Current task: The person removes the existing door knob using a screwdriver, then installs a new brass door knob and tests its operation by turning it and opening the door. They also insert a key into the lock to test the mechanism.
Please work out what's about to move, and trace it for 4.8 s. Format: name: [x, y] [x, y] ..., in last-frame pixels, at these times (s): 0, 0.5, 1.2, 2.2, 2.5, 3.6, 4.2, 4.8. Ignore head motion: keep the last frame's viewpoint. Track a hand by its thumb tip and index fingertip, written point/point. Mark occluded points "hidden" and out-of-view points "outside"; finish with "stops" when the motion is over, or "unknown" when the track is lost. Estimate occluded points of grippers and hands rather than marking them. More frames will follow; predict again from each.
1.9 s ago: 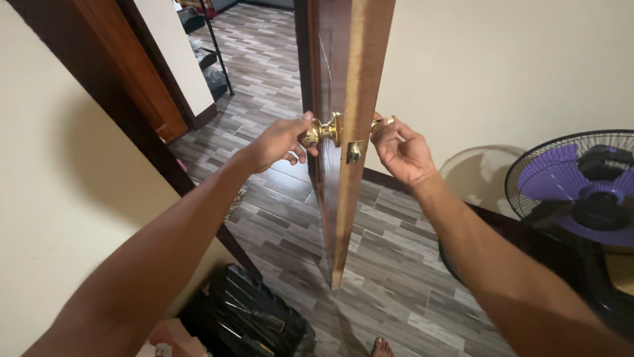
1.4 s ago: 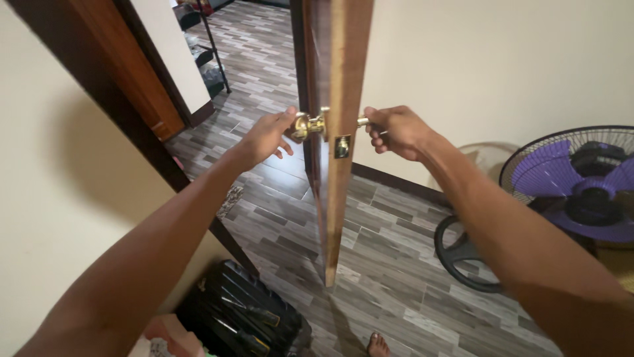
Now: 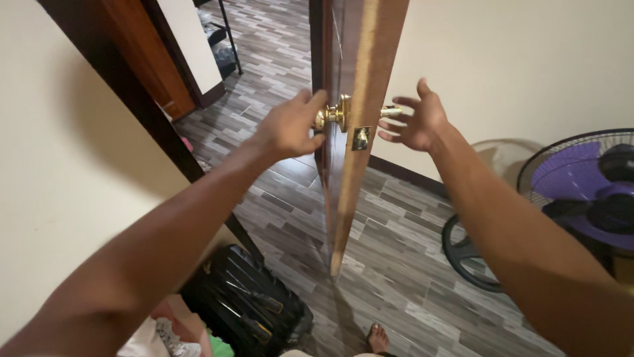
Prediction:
brass door knob with spindle: [322, 117] [338, 111] [333, 113] [336, 112] [335, 115] hidden hidden hidden
brown wooden door: [355, 119] [366, 124] [362, 129] [361, 131] [361, 136] [304, 189] stops
left hand: [323, 134]/[318, 104] [337, 134]/[330, 113] [343, 140]/[335, 105] [340, 137]/[330, 132] [333, 134]/[329, 98] [441, 356]/outside outside outside
right hand: [423, 80]/[391, 99] [448, 103]/[422, 116] [402, 92]/[397, 118] [458, 242]/[444, 251] [455, 260]/[443, 269] outside outside outside

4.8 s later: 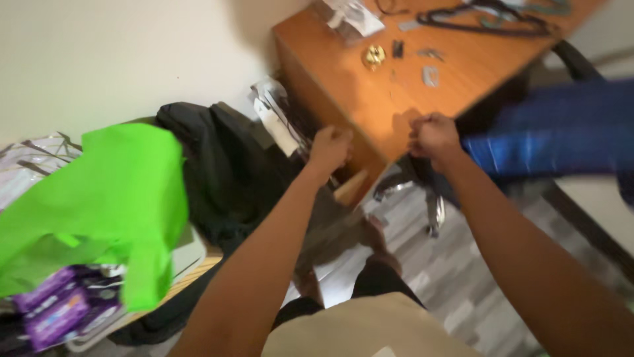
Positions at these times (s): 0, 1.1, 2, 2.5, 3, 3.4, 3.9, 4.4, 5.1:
round brass door knob: [373, 57] [317, 154] outside hidden hidden hidden hidden hidden hidden
left hand: [347, 135]/[348, 136] [297, 164]/[306, 157] unknown
right hand: [416, 124]/[414, 124] [328, 144]/[318, 141] outside unknown

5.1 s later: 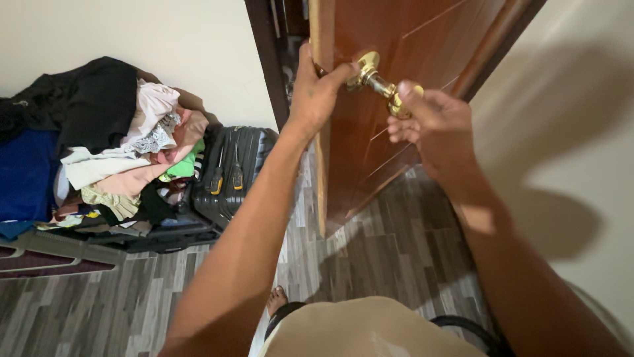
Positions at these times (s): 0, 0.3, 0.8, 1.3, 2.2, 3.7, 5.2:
brown wooden door: [374, 107] [372, 110] [369, 114] [373, 120] [371, 118] [367, 129] [384, 123]
left hand: [355, 67]/[333, 45] [358, 73]/[326, 42] [377, 86]/[331, 50] [379, 96]/[330, 53] [381, 93]/[328, 54] [380, 92]/[326, 55] [377, 81]/[386, 86]
right hand: [405, 86]/[399, 100] [418, 85]/[402, 107] [395, 99]/[407, 91] [401, 104]/[415, 96] [397, 104]/[415, 91] [424, 73]/[409, 97] [385, 113]/[415, 87]

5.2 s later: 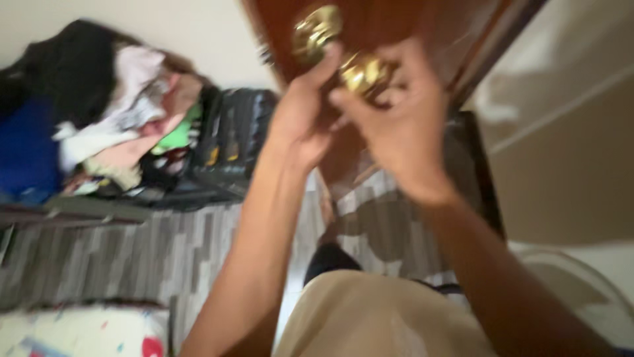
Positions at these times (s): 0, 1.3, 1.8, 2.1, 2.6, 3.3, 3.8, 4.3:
round brass door knob: [365, 75] [367, 67] [367, 60] [366, 63] [356, 66] [361, 78] [362, 70] [365, 55]
brown wooden door: [416, 40] [416, 40] [416, 40] [416, 40] [328, 112] [333, 110] [334, 116] [338, 114]
left hand: [331, 47]/[348, 52] [334, 55]/[340, 62] [315, 61]/[336, 70] [285, 74]/[298, 82] [306, 48]/[301, 54] [320, 46]/[309, 52] [314, 51]/[306, 62] [316, 49]/[306, 58]
right hand: [336, 92]/[373, 55] [345, 74]/[370, 42] [343, 77]/[357, 65] [336, 67]/[357, 63] [331, 71]/[346, 55] [346, 58]/[349, 68] [357, 37]/[344, 64] [340, 63]/[347, 63]

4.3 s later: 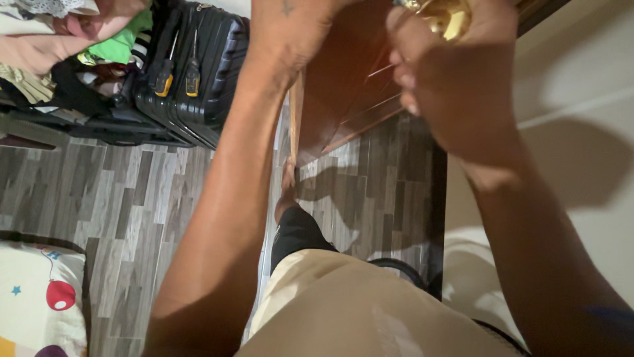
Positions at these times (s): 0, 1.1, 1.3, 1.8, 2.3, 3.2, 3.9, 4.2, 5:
round brass door knob: [443, 17] [412, 15] [410, 17] [412, 9] [407, 8] [414, 5] [412, 6] [398, 13] [409, 8]
brown wooden door: [352, 79] [350, 69] [346, 71] [341, 74] [346, 73] [410, 39] [363, 36] [362, 41] [395, 50]
right hand: [404, 18]/[412, 19] outside outside outside outside [430, 13]/outside outside/[391, 3] outside [417, 29]/outside

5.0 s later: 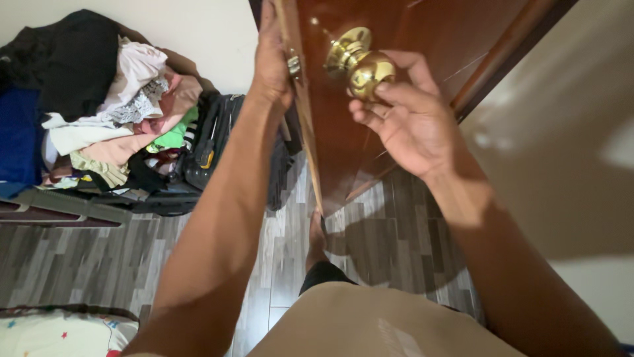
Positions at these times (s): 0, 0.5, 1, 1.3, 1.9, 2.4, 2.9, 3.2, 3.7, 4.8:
round brass door knob: [371, 76] [370, 79] [373, 71] [377, 63] [375, 73] [374, 77] [374, 77] [374, 77] [375, 77] [368, 67]
brown wooden door: [371, 104] [372, 100] [358, 99] [348, 104] [353, 99] [363, 103] [384, 106] [377, 107] [393, 94] [395, 75]
left hand: [289, 12]/outside [298, 2]/outside [303, 2]/[317, 8] [302, 17]/[315, 26] [304, 9]/[318, 24] [295, 6]/[310, 11] [291, 19]/[298, 5] [282, 9]/[295, 4] [282, 1]/[299, 11] outside
right hand: [379, 88]/[382, 55] [379, 41]/[347, 70] [343, 79]/[375, 43] [350, 80]/[365, 70] [359, 42]/[340, 80] [409, 91]/[402, 79] [373, 145]/[382, 87] [403, 120]/[399, 87] [357, 44]/[340, 76] [348, 84]/[372, 61]

